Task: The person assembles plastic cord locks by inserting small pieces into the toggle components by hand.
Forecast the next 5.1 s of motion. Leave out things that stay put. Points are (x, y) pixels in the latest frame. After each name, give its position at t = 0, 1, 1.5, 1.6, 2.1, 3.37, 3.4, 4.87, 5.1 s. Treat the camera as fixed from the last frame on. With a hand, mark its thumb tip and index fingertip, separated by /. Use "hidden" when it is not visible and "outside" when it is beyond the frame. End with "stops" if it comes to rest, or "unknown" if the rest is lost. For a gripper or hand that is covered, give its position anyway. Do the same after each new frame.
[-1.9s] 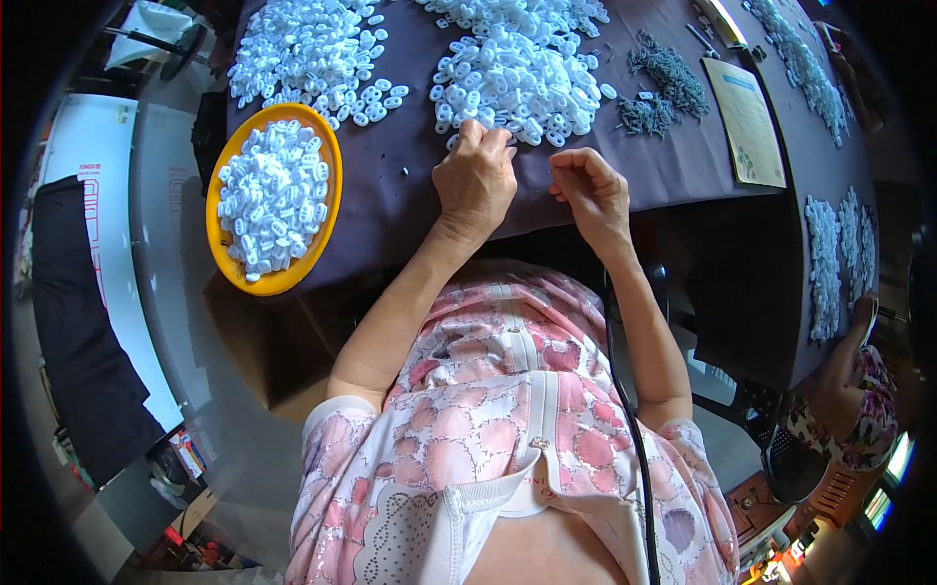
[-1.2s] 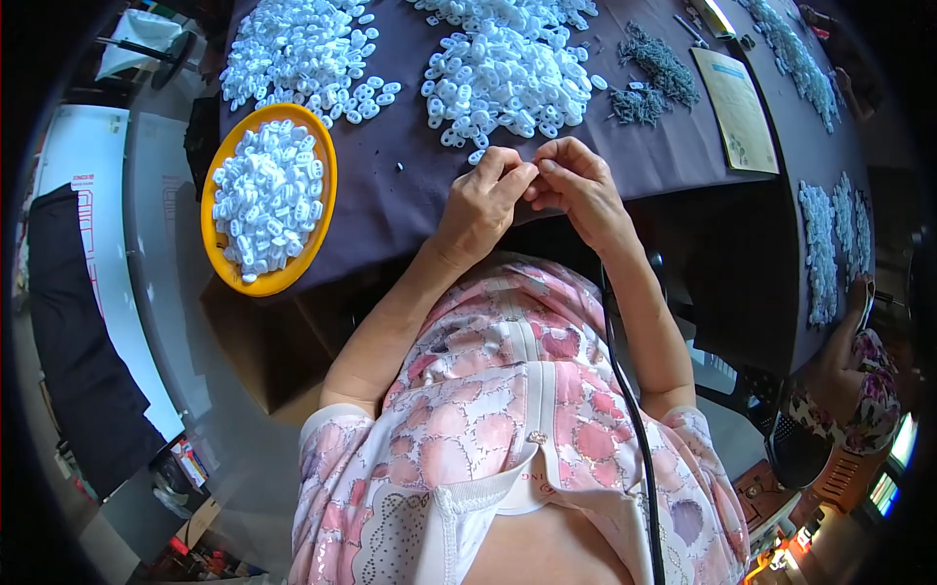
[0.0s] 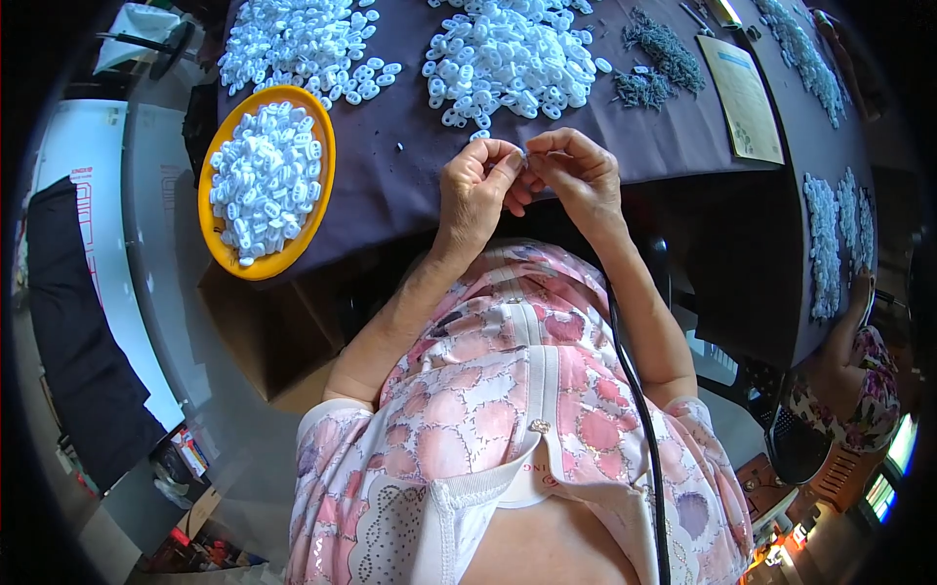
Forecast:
white oval cord lock housing: (480, 136) (480, 136) (466, 156) (472, 153) (531, 140) (517, 142) (516, 142) hidden hidden
small white cord lock plunger: (523, 154) (499, 167) (464, 149) (468, 149) (510, 140) (518, 152) (518, 152) hidden hidden
small metal spring: (527, 156) (489, 150) (471, 148) (475, 148) (518, 142) hidden hidden hidden hidden
left hand: (518, 151)/(521, 160) (500, 168)/(504, 165) (460, 151)/(465, 146) (464, 150)/(467, 146) (510, 142)/(512, 141) (517, 147)/(521, 149) (517, 148)/(521, 148) (523, 140)/(532, 136) (524, 139)/(531, 134)
right hand: (536, 158)/(531, 147) (509, 171)/(507, 158) (503, 153)/(483, 144) (505, 152)/(491, 142) (538, 153)/(532, 136) (532, 147)/(527, 130) (532, 147)/(527, 130) (541, 147)/(532, 136) (540, 144)/(537, 135)

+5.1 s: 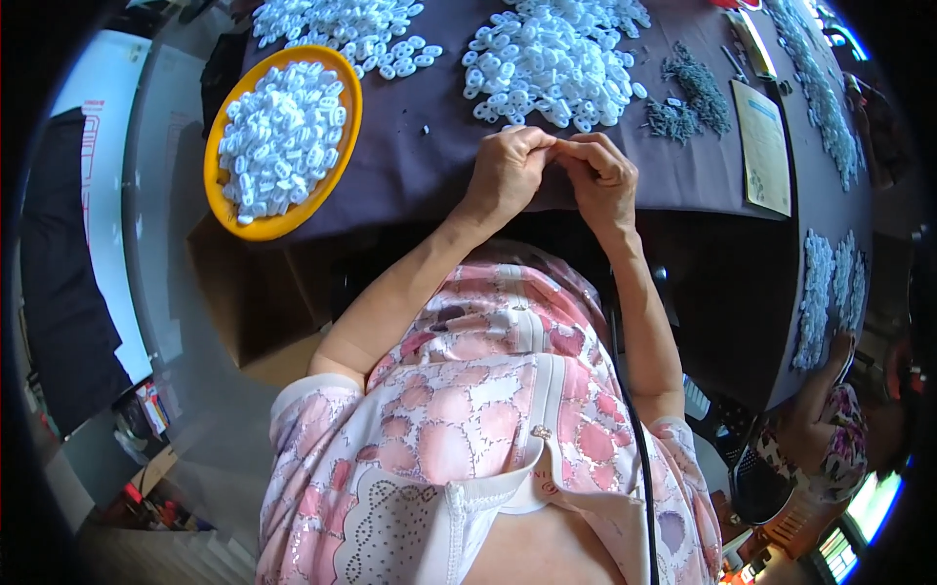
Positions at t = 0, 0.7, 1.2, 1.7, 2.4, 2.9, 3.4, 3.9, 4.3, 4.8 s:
left hand: (550, 147)/(558, 144) (543, 153)/(546, 156) (545, 148)/(552, 149) (539, 155)/(541, 150) (535, 158)/(530, 161) (552, 155)/(548, 158) stops

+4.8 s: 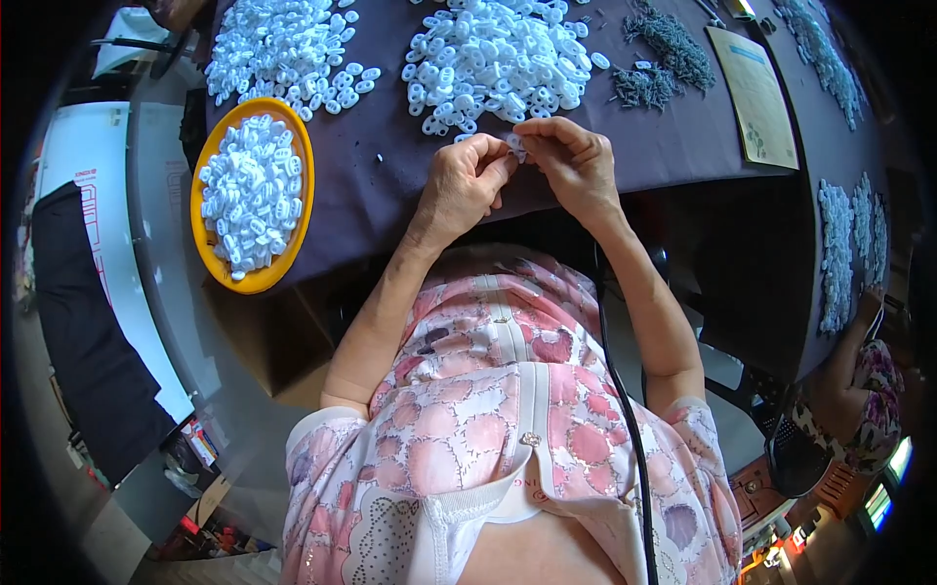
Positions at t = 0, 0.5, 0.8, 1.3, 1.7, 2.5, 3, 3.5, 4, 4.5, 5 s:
right hand: (527, 141)/(518, 132) (525, 147)/(519, 133) (522, 150)/(517, 135) (525, 156)/(517, 146) (526, 159)/(519, 152) (524, 164)/(518, 156) (524, 165)/(518, 156) (524, 150)/(518, 137) (523, 144)/(516, 134) stops

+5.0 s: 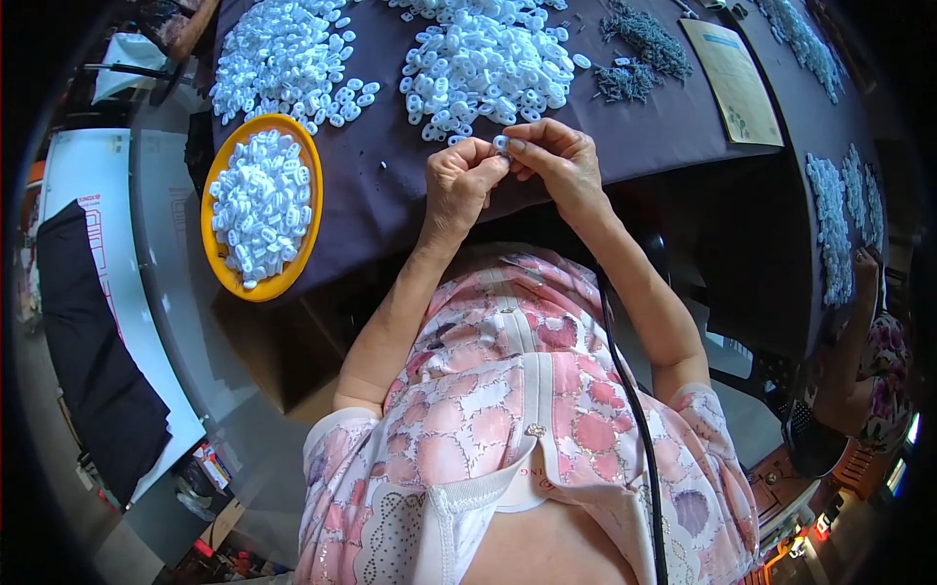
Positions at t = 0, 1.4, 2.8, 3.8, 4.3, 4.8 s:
right hand: (512, 139)/(507, 135) (514, 146)/(508, 138) (520, 160)/(515, 155) (517, 164)/(514, 155) stops

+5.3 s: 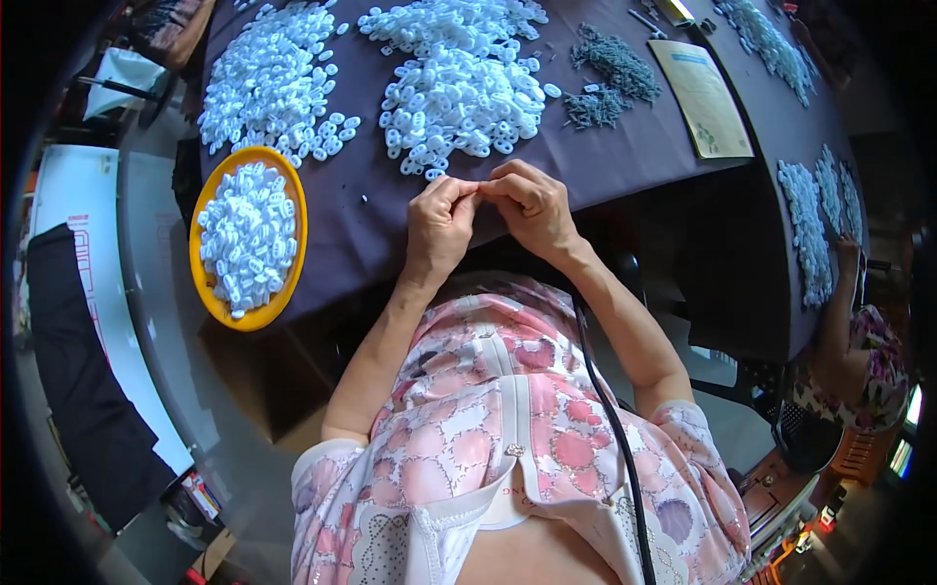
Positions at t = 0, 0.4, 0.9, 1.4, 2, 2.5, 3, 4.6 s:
white oval cord lock housing: hidden hidden hidden hidden (481, 184) (332, 194) hidden hidden
small metal spring: hidden hidden hidden hidden hidden (567, 125) hidden (523, 143)
left hand: (473, 189)/(478, 187) (475, 192)/(475, 193) (477, 192)/(476, 195) (475, 185)/(475, 192) (476, 181)/(478, 191) (324, 196)/(330, 194) (261, 225)/(260, 230) (484, 132)/(480, 125)
right hand: (494, 194)/(491, 188) (492, 197)/(489, 190) (497, 198)/(489, 191) (492, 195)/(487, 179) (485, 200)/(483, 178) (578, 130)/(577, 126) (574, 119)/(578, 116) (542, 151)/(539, 142)

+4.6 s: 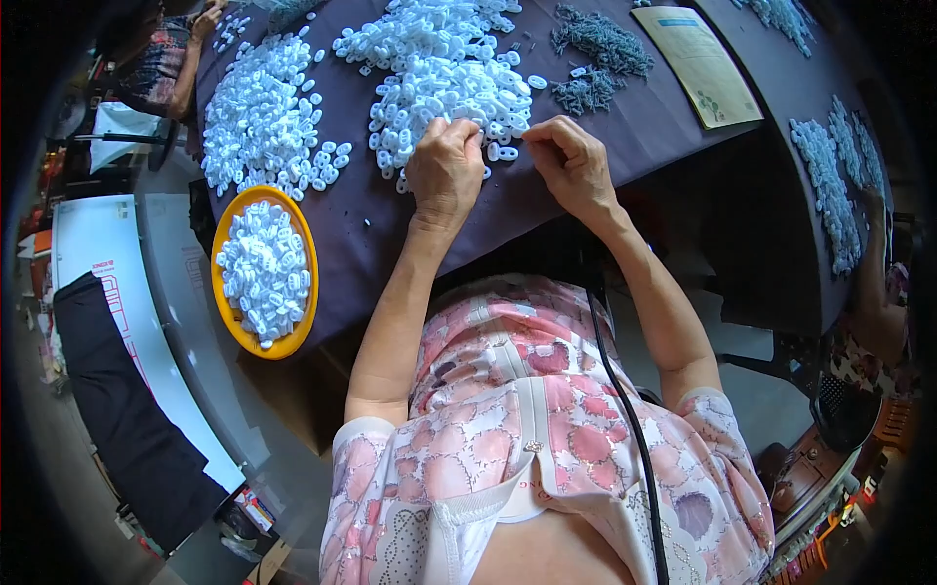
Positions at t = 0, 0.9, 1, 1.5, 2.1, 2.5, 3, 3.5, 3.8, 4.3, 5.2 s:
small metal spring: (517, 142) (481, 183) (475, 190) (478, 188) (481, 192) (480, 196) (474, 189) (468, 186) hidden hidden hidden
white oval cord lock housing: hidden hidden hidden (480, 171) (480, 171) (480, 171) (485, 168) (479, 188) (482, 198) (481, 189) (486, 182)
left hand: (476, 136)/(471, 129) (472, 188)/(480, 190) (473, 191)/(484, 191) (471, 191)/(477, 188) (477, 195)/(480, 194) (475, 195)/(479, 192) (465, 191)/(467, 191) (457, 190)/(461, 190) (456, 187)/(457, 184) (459, 188)/(465, 187) (467, 190)/(468, 187)
right hand: (537, 147)/(532, 138) (485, 189)/(480, 186) (489, 190)/(482, 186) (488, 194)/(482, 186) (487, 198)/(486, 193) (489, 198)/(489, 190) (491, 171)/(491, 163) (498, 185)/(495, 178) (493, 198)/(484, 186) (488, 193)/(487, 179) (492, 183)/(484, 168)

